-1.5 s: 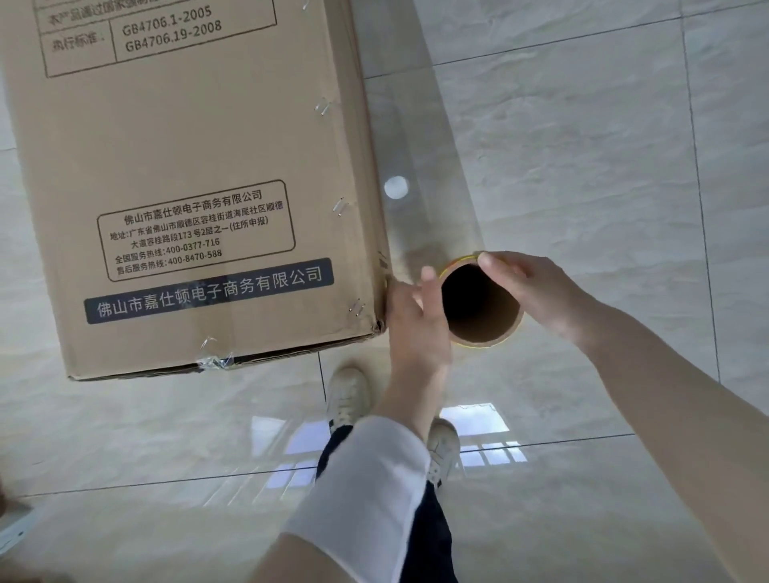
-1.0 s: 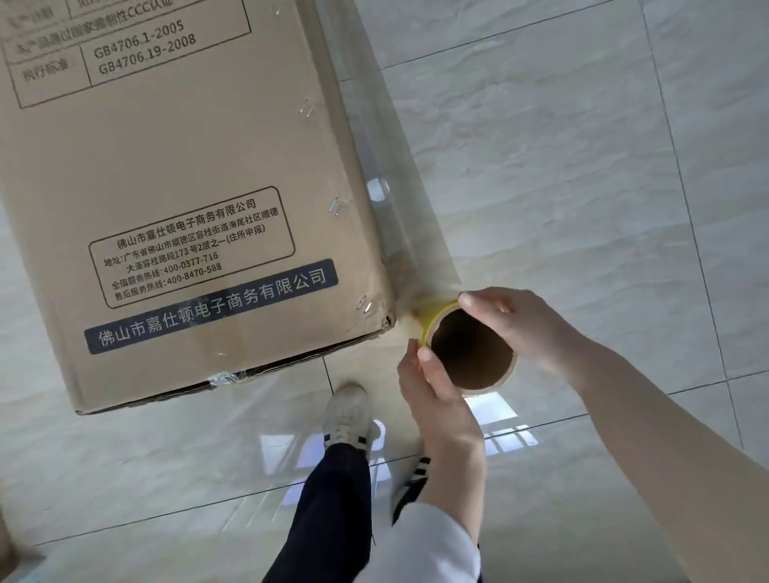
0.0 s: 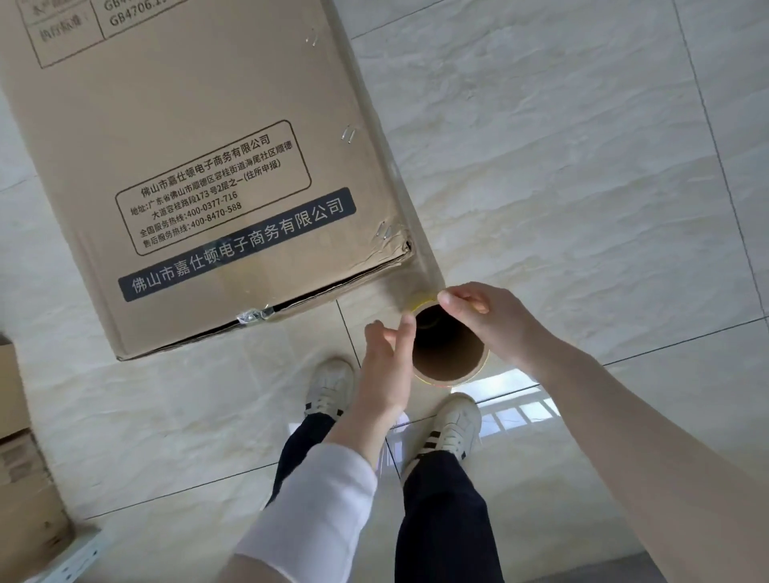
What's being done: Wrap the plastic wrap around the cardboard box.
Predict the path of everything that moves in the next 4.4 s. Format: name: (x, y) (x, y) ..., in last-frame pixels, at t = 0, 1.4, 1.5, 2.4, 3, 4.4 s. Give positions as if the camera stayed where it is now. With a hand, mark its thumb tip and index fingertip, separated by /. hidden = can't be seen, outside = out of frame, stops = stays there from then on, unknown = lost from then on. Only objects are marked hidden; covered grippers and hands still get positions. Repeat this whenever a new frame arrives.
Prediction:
roll of plastic wrap: (443, 339) (322, 404) (328, 408) (231, 409) (189, 411) (89, 347)
left hand: (418, 304)/(409, 329) (313, 371)/(325, 355) (329, 374)/(347, 351) (232, 382)/(266, 369) (200, 387)/(215, 372) (107, 327)/(150, 313)
right hand: (436, 293)/(433, 298) (335, 369)/(356, 363) (359, 387)/(370, 366) (262, 408)/(279, 407) (210, 435)/(234, 427) (79, 378)/(141, 370)

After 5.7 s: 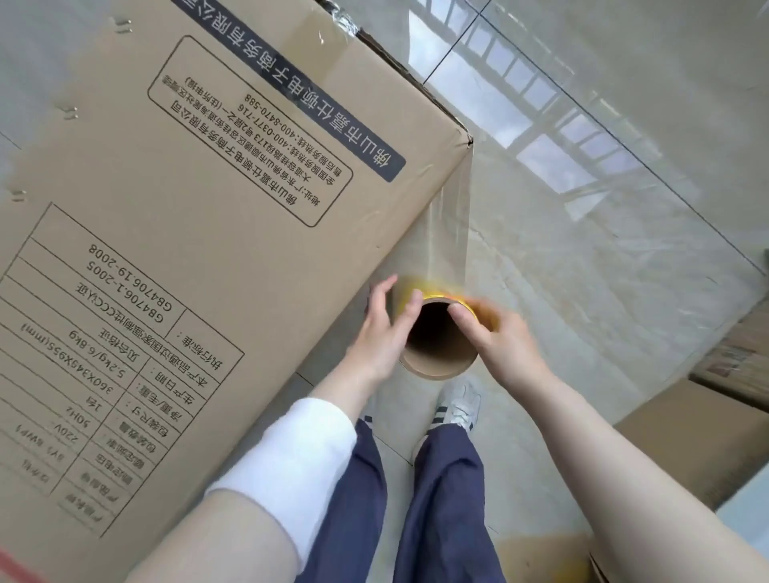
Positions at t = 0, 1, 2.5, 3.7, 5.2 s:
roll of plastic wrap: (437, 329) (385, 384) (317, 491) (263, 562) outside
left hand: (424, 287)/(408, 275) (367, 343)/(371, 341) (315, 450)/(332, 418) (237, 554)/(274, 498) outside/(209, 552)
right hand: (449, 304)/(442, 299) (415, 393)/(399, 365) (336, 464)/(320, 469) (285, 563)/(286, 525) outside/(227, 575)

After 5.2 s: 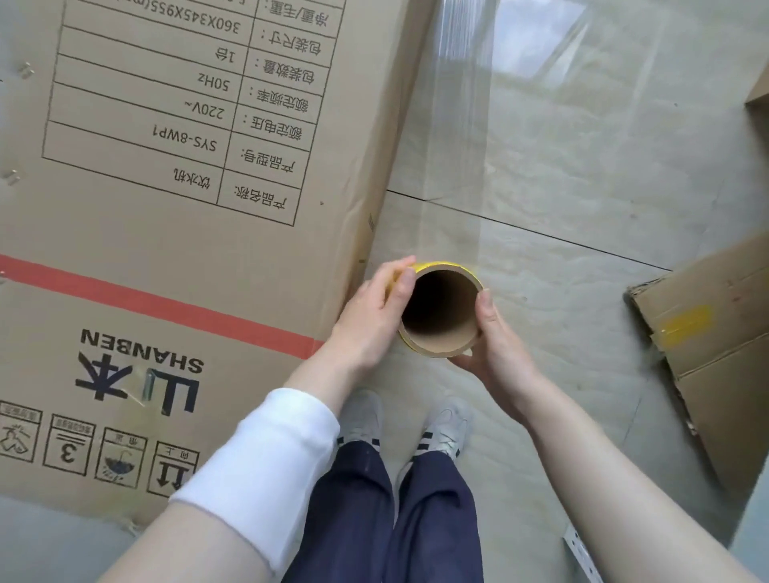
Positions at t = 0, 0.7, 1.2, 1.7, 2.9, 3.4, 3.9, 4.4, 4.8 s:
roll of plastic wrap: (440, 309) (438, 372) (404, 427) (405, 438) (368, 560) (364, 575) outside outside outside
left hand: (411, 266)/(412, 251) (392, 333)/(394, 308) (365, 424)/(367, 400) (391, 394)/(395, 369) (327, 582)/(341, 536) (330, 582)/(335, 483) outside outside/(327, 536) outside
right hand: (473, 285)/(441, 280) (429, 330)/(439, 326) (424, 395)/(419, 426) (420, 414)/(402, 394) (365, 537)/(375, 506) (371, 555)/(368, 505) outside/(357, 565) outside/(358, 546) outside/(289, 580)

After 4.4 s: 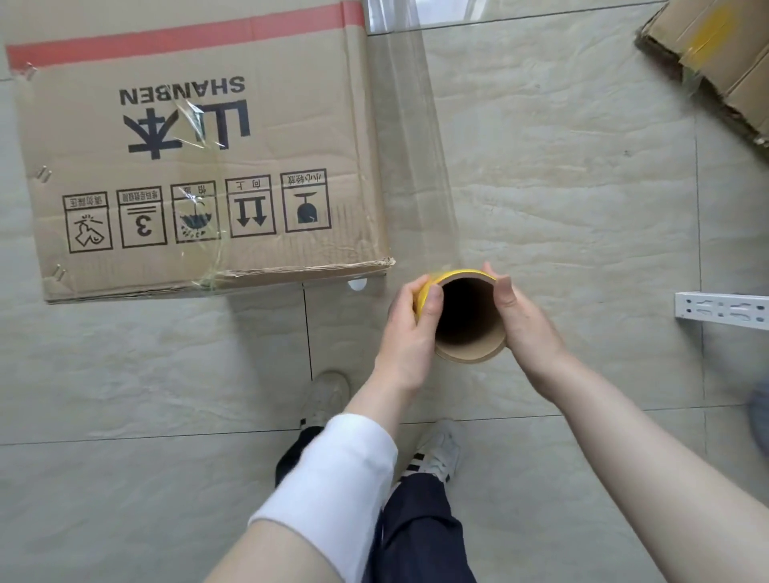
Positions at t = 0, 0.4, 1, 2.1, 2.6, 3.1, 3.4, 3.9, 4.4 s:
roll of plastic wrap: (464, 314) (402, 373) (379, 379) (238, 431) (214, 432) (148, 407) (129, 412) (71, 379) (3, 346)
left hand: (438, 284)/(430, 276) (366, 361)/(372, 352) (363, 347)/(365, 339) (210, 424)/(224, 410) (205, 408)/(241, 387) (170, 387)/(216, 354) (129, 392)/(179, 371) (87, 372)/(142, 345) outside/(65, 318)
right hand: (495, 275)/(466, 262) (399, 334)/(408, 328) (402, 350)/(409, 340) (241, 411)/(284, 380) (238, 438)/(275, 414) (162, 403)/(216, 377) (160, 432)/(180, 411) (100, 390)/(152, 374) (45, 348)/(73, 340)

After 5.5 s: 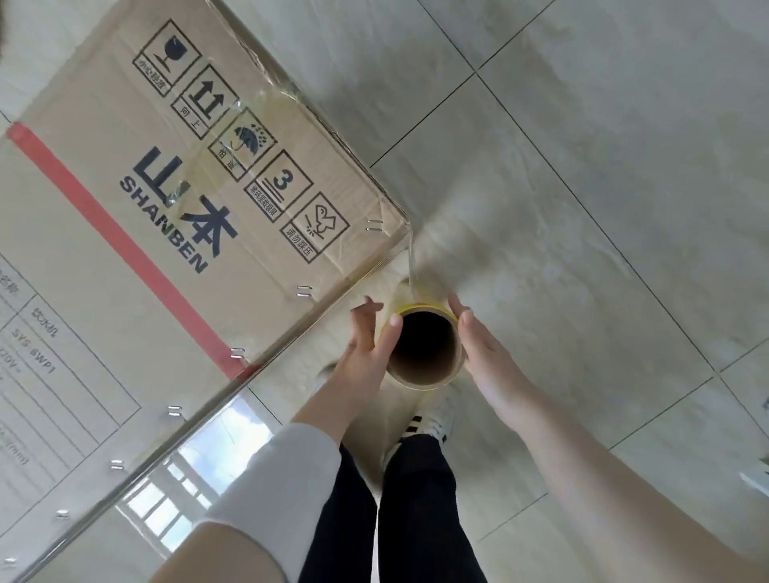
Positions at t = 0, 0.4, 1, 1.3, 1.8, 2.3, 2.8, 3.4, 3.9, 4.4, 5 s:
roll of plastic wrap: (422, 343) (374, 380) (365, 411) (307, 442) (287, 457) (257, 473) (212, 516) (191, 542) (180, 565) outside outside
left hand: (401, 306)/(393, 301) (348, 352)/(362, 326) (355, 377)/(373, 351) (274, 426)/(304, 394) (264, 421)/(286, 400) (246, 441)/(274, 411) (176, 507)/(202, 491) (157, 528)/(176, 500) (157, 554)/(195, 519) outside/(123, 552) outside/(90, 581)
right hand: (459, 307)/(443, 284) (394, 343)/(393, 339) (399, 402)/(404, 373) (322, 405)/(339, 396) (312, 440)/(300, 444) (278, 453)/(281, 435) (208, 488)/(247, 467) (209, 529)/(222, 507) (189, 582)/(231, 517) (135, 574)/(162, 555) outside/(141, 568)

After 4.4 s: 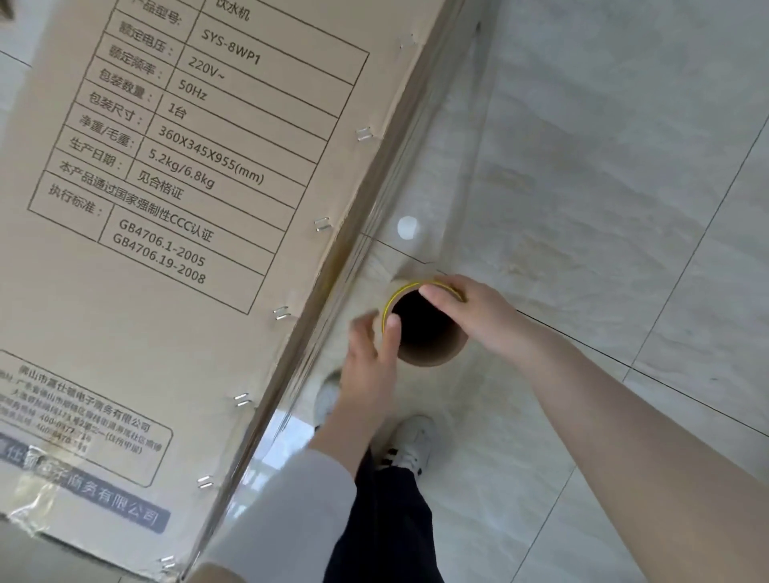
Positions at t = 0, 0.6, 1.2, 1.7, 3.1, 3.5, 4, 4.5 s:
roll of plastic wrap: (425, 321) (387, 374) (371, 408) (359, 410) (317, 539) (314, 551) (272, 573) outside
left hand: (395, 310)/(380, 304) (352, 369)/(354, 360) (338, 376)/(354, 365) (343, 374)/(360, 362) (290, 518)/(294, 509) (291, 527)/(322, 477) (252, 540)/(266, 506) outside
right hand: (418, 284)/(421, 292) (387, 335)/(400, 330) (398, 375)/(395, 372) (389, 399)/(385, 372) (320, 504)/(320, 488) (351, 543)/(320, 531) (286, 555)/(282, 542) outside/(262, 582)

